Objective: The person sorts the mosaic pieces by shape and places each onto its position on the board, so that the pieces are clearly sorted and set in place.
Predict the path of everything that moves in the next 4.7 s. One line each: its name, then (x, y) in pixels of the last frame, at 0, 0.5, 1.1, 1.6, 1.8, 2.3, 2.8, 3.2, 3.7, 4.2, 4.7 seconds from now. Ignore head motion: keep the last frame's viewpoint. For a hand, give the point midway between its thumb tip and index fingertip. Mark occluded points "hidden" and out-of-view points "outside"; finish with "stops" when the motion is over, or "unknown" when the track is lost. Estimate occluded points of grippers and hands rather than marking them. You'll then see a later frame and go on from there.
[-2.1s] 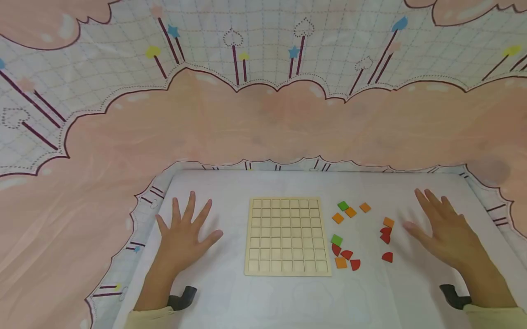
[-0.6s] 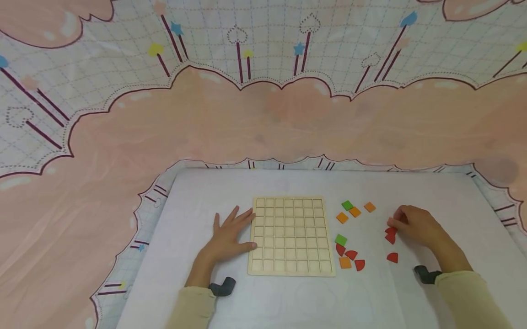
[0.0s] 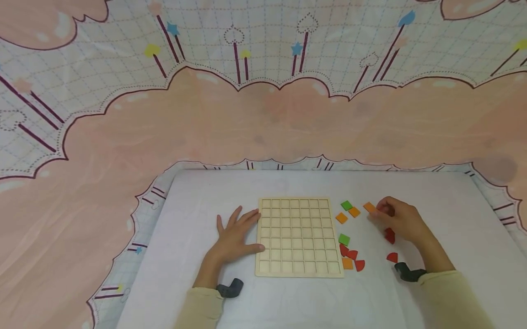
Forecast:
orange square tile: hidden hidden (302, 211) (279, 211) (273, 211) (268, 211) stops
right hand: (367, 213) (335, 204) (296, 209) (275, 208) (270, 208) (266, 208) stops

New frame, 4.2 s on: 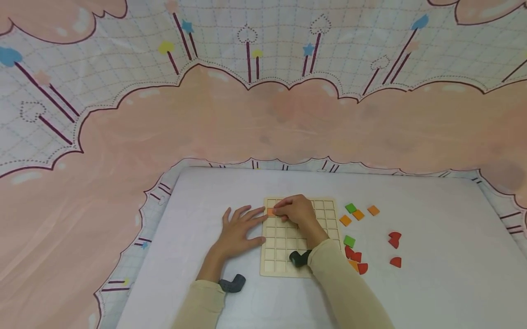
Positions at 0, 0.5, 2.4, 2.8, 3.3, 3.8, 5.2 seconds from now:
orange square tile: (374, 210) (374, 210) (374, 211) (374, 211) (375, 212) (372, 214) (305, 213)
right hand: (269, 209) (271, 209) (366, 208) (367, 210) (368, 211) (369, 213) (301, 210)

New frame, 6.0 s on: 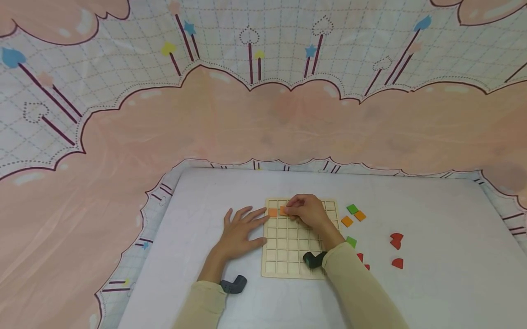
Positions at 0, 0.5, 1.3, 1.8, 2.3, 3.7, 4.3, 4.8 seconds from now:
right hand: (279, 208) (278, 210) (278, 211) (278, 212) (280, 212) (339, 207) (353, 214) (354, 216)

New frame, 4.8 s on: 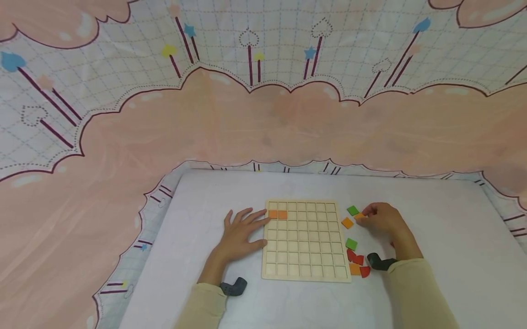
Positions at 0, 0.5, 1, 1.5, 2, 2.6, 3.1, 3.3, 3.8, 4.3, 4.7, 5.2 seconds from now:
orange square tile: (360, 217) (360, 215) (345, 212) (325, 211) (310, 213) (295, 212) stops
right hand: (355, 218) (354, 215) (338, 210) (321, 208) (307, 211) (292, 209) stops

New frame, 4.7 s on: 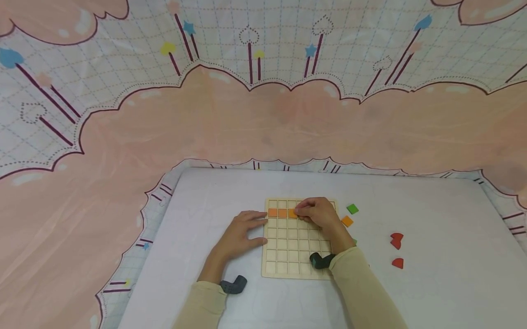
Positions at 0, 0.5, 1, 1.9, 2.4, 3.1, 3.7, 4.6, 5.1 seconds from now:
green square tile: (352, 209) (352, 209) (352, 209) hidden hidden (355, 212) (356, 212) (329, 210) (311, 211)
right hand: (290, 210) (289, 210) (289, 211) (315, 205) (344, 206) (346, 213) (346, 214) (321, 211) (304, 211)

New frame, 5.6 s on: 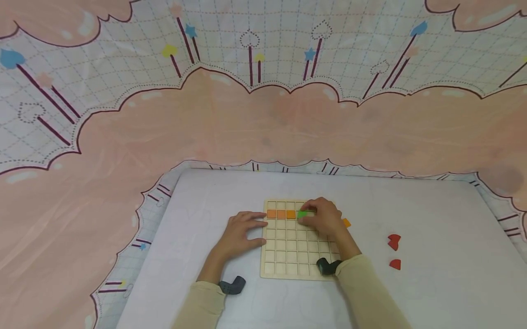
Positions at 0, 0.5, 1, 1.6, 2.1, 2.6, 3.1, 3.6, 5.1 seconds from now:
right hand: (295, 216) (294, 214) (293, 214) (298, 212) (298, 212) (308, 207) (336, 208) (339, 218) (340, 225)

